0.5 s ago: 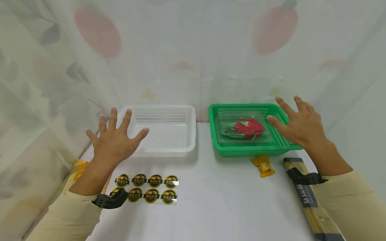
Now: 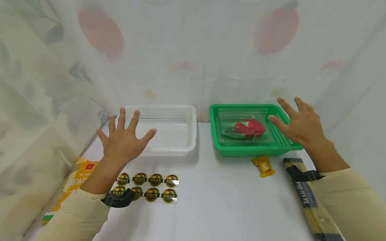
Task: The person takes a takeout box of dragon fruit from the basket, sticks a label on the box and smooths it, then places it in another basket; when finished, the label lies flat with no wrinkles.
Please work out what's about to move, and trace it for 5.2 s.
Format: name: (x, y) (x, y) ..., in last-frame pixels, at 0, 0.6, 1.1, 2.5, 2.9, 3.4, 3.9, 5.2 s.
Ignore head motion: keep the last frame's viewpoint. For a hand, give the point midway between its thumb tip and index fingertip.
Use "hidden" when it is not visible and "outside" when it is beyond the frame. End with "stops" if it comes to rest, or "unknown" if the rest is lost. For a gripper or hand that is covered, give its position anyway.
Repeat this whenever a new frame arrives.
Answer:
left hand: (140, 120) (157, 122) (169, 124) (201, 129) (209, 130) (217, 132) unknown

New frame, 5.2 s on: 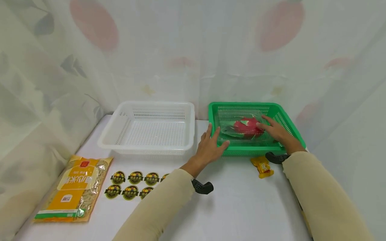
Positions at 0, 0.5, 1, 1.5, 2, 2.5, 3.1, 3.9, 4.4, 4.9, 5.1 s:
clear takeout box of dragon fruit: (243, 127) (243, 127) (243, 127) (243, 125) (242, 124) (246, 123) (252, 121) (253, 122) (250, 124) (246, 129) (242, 132)
right hand: (256, 120) (255, 119) (256, 119) (258, 117) (259, 116) (266, 115) (274, 114) (278, 111) (279, 114) (275, 121) (272, 125)

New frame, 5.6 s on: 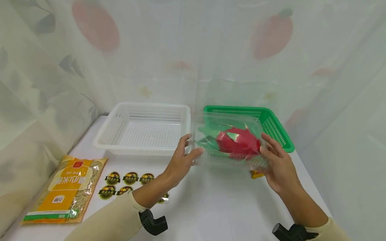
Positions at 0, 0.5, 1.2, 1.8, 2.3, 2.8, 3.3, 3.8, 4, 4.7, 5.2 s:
clear takeout box of dragon fruit: (229, 141) (222, 153) (217, 170) (214, 177) (212, 181) (212, 182) stops
left hand: (194, 141) (185, 155) (182, 173) (179, 182) (178, 185) (180, 187) (180, 188) (175, 186) (171, 184) (153, 176) (131, 170)
right hand: (258, 140) (254, 152) (246, 170) (242, 177) (239, 181) (237, 183) stops

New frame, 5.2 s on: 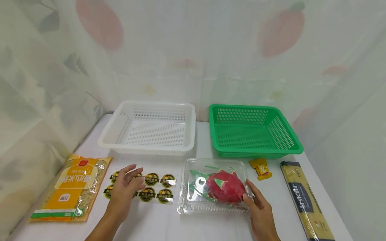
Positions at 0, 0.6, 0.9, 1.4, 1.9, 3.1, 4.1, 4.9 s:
left hand: (135, 171) (118, 167) (112, 165) (105, 167) (103, 172) (108, 173) stops

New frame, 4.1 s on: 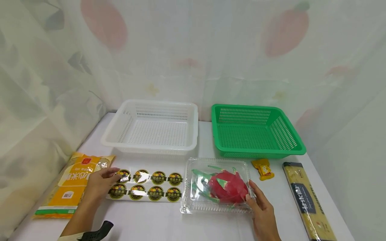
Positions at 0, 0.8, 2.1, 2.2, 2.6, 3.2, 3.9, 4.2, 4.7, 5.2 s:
left hand: (115, 174) (113, 171) (111, 168) stops
right hand: (244, 186) (247, 184) (201, 155) (192, 154) (169, 149) (143, 149) (127, 153) (124, 155) (121, 160) (120, 165)

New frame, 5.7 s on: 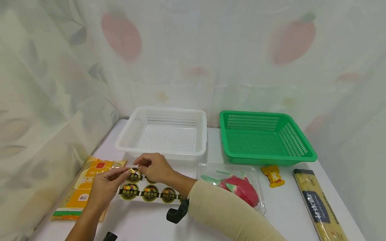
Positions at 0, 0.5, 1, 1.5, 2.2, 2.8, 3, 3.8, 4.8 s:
sheet of round black and gold labels: (160, 186) (161, 183) (163, 177) (161, 179) (158, 181) stops
round black and gold label: (134, 175) (135, 171) (137, 168) (139, 169) (149, 171) (159, 170) (162, 169) (172, 170) (185, 169)
left hand: (123, 170) (119, 168) (123, 170) (122, 171) (122, 172) (122, 173) (122, 173) (122, 167) (150, 160)
right hand: (131, 167) (132, 163) (135, 161) (136, 161) (144, 161) (153, 160) (156, 159) (167, 160) (180, 159)

